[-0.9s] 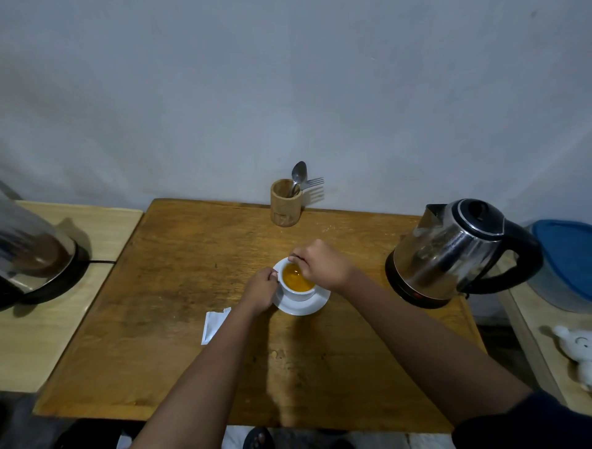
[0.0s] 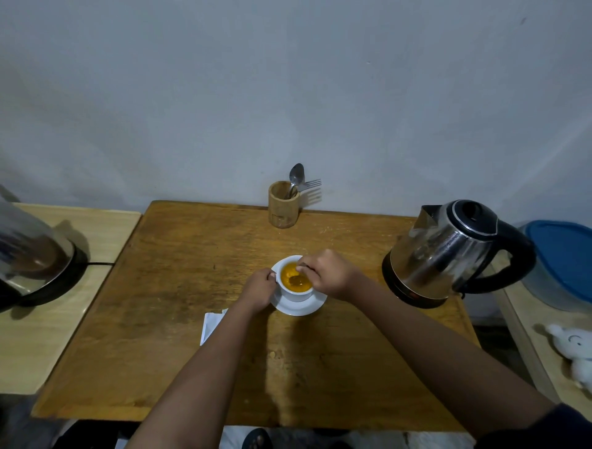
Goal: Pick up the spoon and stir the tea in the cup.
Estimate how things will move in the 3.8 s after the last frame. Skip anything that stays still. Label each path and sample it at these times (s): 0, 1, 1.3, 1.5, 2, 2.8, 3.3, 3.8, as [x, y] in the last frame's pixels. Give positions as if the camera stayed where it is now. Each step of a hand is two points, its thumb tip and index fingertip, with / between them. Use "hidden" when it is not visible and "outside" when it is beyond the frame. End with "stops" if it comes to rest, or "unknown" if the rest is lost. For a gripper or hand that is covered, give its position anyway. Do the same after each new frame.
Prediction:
metal spoon: [302, 268] [328, 261] [333, 251] [346, 243] [367, 281] [357, 306] stops
right hand: [299, 265]/[297, 267] [336, 253]/[332, 257] [355, 236]/[349, 239] [376, 238]/[371, 236] [383, 303]/[380, 296] [362, 325]/[366, 326] stops

